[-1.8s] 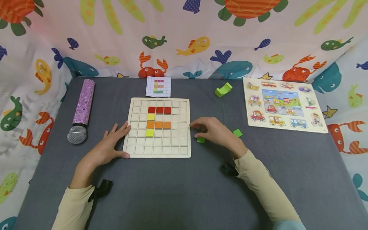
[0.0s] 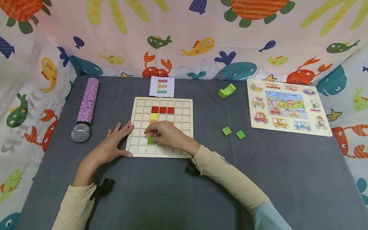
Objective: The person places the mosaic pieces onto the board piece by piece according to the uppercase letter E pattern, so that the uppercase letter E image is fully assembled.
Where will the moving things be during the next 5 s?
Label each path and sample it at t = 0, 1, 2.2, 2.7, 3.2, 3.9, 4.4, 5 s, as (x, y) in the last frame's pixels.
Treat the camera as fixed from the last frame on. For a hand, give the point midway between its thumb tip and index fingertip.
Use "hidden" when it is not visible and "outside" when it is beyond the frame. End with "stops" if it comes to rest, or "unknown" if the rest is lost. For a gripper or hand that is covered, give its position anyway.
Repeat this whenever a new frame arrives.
green square mosaic tile: (227, 131) (227, 131) (215, 133) (184, 135) (162, 139) stops
right hand: (150, 137) (177, 128) (213, 129) (183, 131) (161, 136) (169, 134) (218, 130) (239, 133)

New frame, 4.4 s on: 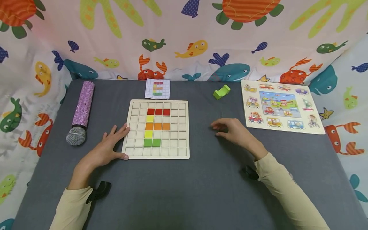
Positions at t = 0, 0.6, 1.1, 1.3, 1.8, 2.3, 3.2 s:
green square mosaic tile: (236, 134) (236, 134) (217, 132) (208, 130) (180, 132) (166, 140) (165, 143)
right hand: (214, 130) (234, 133) (218, 128) (208, 126) (181, 128) (165, 137) (183, 127)

